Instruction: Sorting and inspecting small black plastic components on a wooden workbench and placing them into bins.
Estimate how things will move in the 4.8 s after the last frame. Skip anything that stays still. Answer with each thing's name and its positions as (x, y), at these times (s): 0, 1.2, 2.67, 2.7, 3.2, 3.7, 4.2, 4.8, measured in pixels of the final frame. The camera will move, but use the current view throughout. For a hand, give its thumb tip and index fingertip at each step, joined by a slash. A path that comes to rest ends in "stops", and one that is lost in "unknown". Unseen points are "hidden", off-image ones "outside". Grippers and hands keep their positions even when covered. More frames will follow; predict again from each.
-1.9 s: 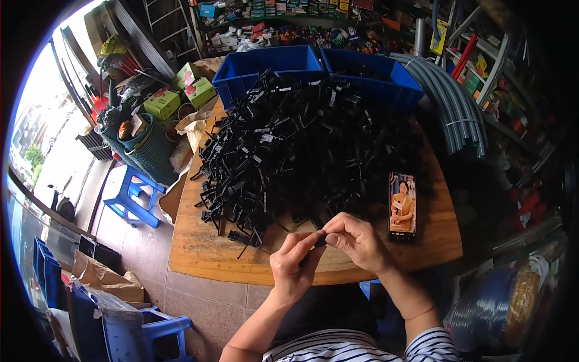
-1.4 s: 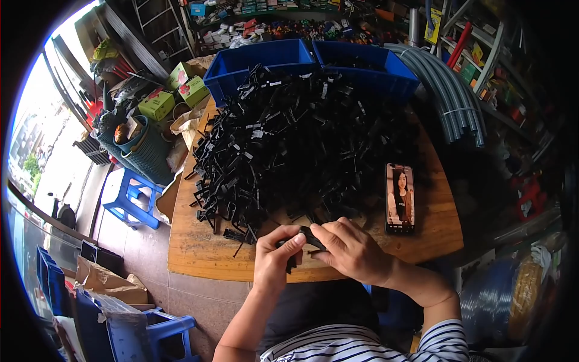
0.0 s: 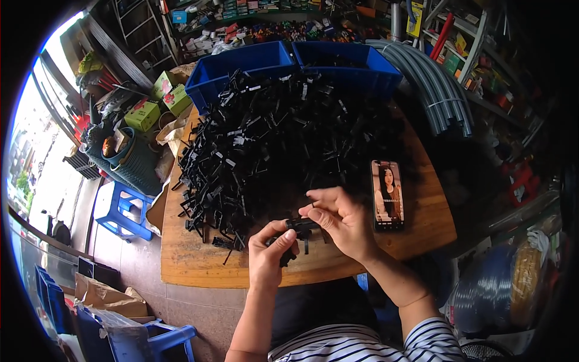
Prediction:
handful of black plastic parts: (283, 252) (268, 246) (281, 245) (281, 246) (257, 247) (259, 250) (269, 247) (283, 252)
small black plastic part: (302, 224) (287, 228) (278, 215) (278, 215) (253, 223) hidden hidden hidden
small black plastic part: hidden hidden hidden hidden hidden (300, 200) (289, 199) (287, 225)
left hand: (293, 231)/(293, 225) (287, 232)/(281, 222) (282, 218)/(283, 216) (280, 216)/(281, 216) (243, 224)/(252, 207) (249, 228)/(249, 222) (274, 232)/(268, 216) (286, 233)/(279, 215)
right hand: (311, 215)/(308, 203) (296, 234)/(290, 223) (285, 225)/(287, 209) (284, 226)/(287, 209) (307, 194)/(309, 189) (306, 221)/(302, 214) (293, 201)/(289, 189) (299, 217)/(299, 198)

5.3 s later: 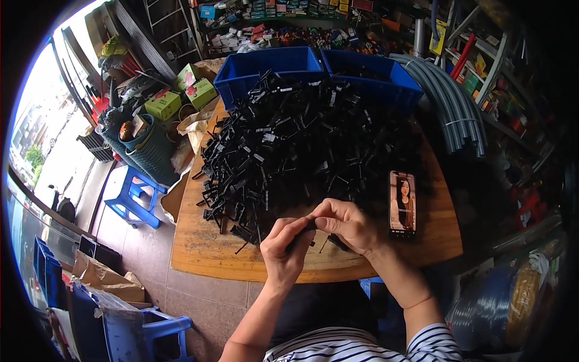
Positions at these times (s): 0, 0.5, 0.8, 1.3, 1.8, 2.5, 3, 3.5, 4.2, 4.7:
pile of black plastic parts: (305, 149) (305, 149) (305, 149) (305, 149) (305, 149) (313, 151) (302, 150) (307, 155) (311, 159) (310, 160)
handful of black plastic parts: (295, 243) (290, 243) (292, 247) (304, 252) (288, 228) hidden hidden hidden hidden hidden
small black plastic part: (309, 225) (302, 218) (306, 224) (312, 229) (301, 204) hidden hidden hidden hidden hidden
left hand: (311, 231)/(307, 220) (294, 217)/(298, 213) (300, 223)/(304, 224) (314, 232)/(315, 233) (296, 201)/(297, 204) (318, 107)/(303, 96) (323, 153)/(320, 140) (266, 90)/(255, 76) (318, 176)/(320, 144) (309, 199)/(309, 165)
right hand: (317, 219)/(312, 219) (318, 240)/(311, 211) (321, 240)/(313, 216) (321, 237)/(317, 221) (341, 240)/(345, 204) (326, 237)/(323, 225) (321, 126)/(331, 115) (307, 168)/(308, 150) (345, 176)/(348, 158) (336, 217)/(333, 209)

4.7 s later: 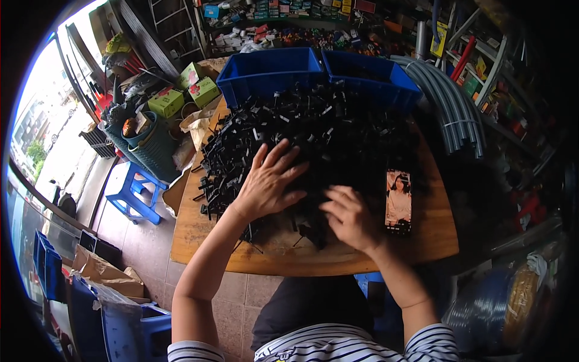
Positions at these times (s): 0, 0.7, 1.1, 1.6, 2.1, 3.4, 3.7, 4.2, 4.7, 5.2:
small black plastic part: hidden hidden (320, 221) (324, 233) (321, 242) (295, 228) (295, 236) (291, 241) (291, 251) hidden
small black plastic part: hidden hidden hidden hidden hidden (335, 196) (323, 216) (310, 223) (311, 231) (294, 238)
left hand: (304, 195)/(304, 163) (286, 238)/(291, 230) (301, 227)/(306, 218) (317, 240)/(316, 229) (320, 246)/(318, 233) (309, 222)/(305, 203) (317, 227)/(312, 216) (314, 232)/(310, 222) (312, 240)/(309, 225) (291, 237)/(291, 233)
right hand: (330, 213)/(327, 205) (311, 228)/(325, 202) (331, 222)/(338, 210) (338, 233)/(340, 222) (331, 240)/(324, 236) (344, 189)/(344, 182) (329, 205)/(338, 184) (320, 221)/(320, 210) (319, 228)/(314, 222) (307, 264)/(304, 235)

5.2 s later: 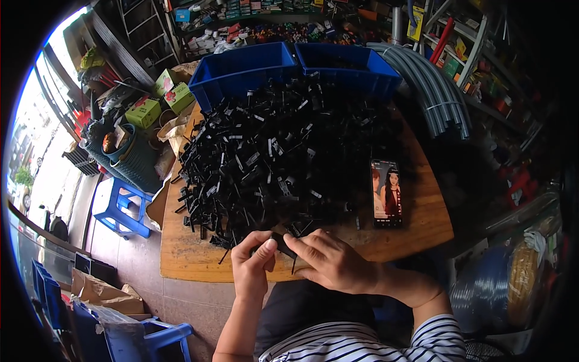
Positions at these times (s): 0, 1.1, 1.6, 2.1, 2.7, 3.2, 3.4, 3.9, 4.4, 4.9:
small black plastic part: hidden hidden (266, 253) hidden hidden hidden hidden hidden hidden (254, 255)
small black plastic part: (281, 243) (292, 247) (264, 238) hidden hidden hidden hidden hidden hidden hidden
small black plastic part: hidden hidden hidden (281, 224) (292, 224) (294, 233) (293, 235) (289, 230) (277, 238) (252, 244)
left hand: (278, 241)/(277, 238) (298, 252)/(293, 246) (259, 238)/(261, 226) (278, 222)/(284, 227) (285, 232)/(288, 230) (296, 240)/(290, 226) (295, 240)/(290, 228) (287, 233)/(289, 229) (276, 240)/(275, 235) (234, 236)/(249, 218)
right hand: (298, 268)/(291, 239) (296, 257)/(296, 242) (297, 184)/(295, 172) (293, 227)/(283, 217) (306, 210)/(303, 193) (299, 230)/(296, 226) (301, 233)/(294, 228) (294, 245)/(289, 220) (282, 247)/(277, 226) (274, 190)/(271, 183)

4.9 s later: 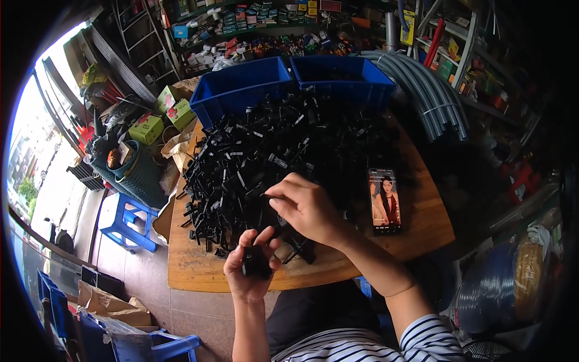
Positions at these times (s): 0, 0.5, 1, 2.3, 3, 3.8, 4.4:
small black plastic part: (270, 204) (288, 233) (293, 245) (300, 247) hidden hidden hidden
small black plastic part: hidden hidden hidden hidden hidden (288, 197) (282, 231)
left hand: (236, 248)/(250, 231) (287, 243)/(288, 230) (297, 250)/(290, 236) (305, 251)/(300, 245) (309, 237)/(294, 214) (277, 240)/(272, 221) (279, 237)/(278, 227)
right hand: (272, 204)/(269, 197) (291, 220)/(291, 205) (298, 241)/(296, 237) (304, 254)/(302, 238) (317, 234)/(304, 218) (298, 195)/(298, 186) (292, 224)/(293, 212)

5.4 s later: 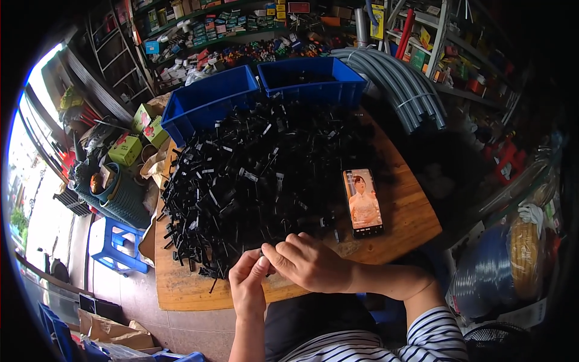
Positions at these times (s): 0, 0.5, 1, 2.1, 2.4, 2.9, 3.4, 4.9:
small black plastic part: (267, 256) (270, 255) (237, 261) hidden hidden hidden (235, 271) (251, 276)
small black plastic part: hidden hidden (284, 199) (274, 255) (279, 258) (272, 257) (229, 261) hidden
left hand: (263, 257)/(267, 252) (274, 258)/(273, 258) (235, 259)/(228, 250) (277, 261)/(270, 251) (279, 265)/(273, 253) (270, 257)/(274, 254) (219, 258)/(226, 250) (268, 260)/(260, 251)
right hand: (277, 266)/(265, 243) (283, 263)/(275, 244) (289, 203)/(287, 187) (279, 254)/(273, 247) (283, 253)/(278, 253) (279, 266)/(269, 246) (267, 210)/(257, 205) (273, 258)/(267, 248)

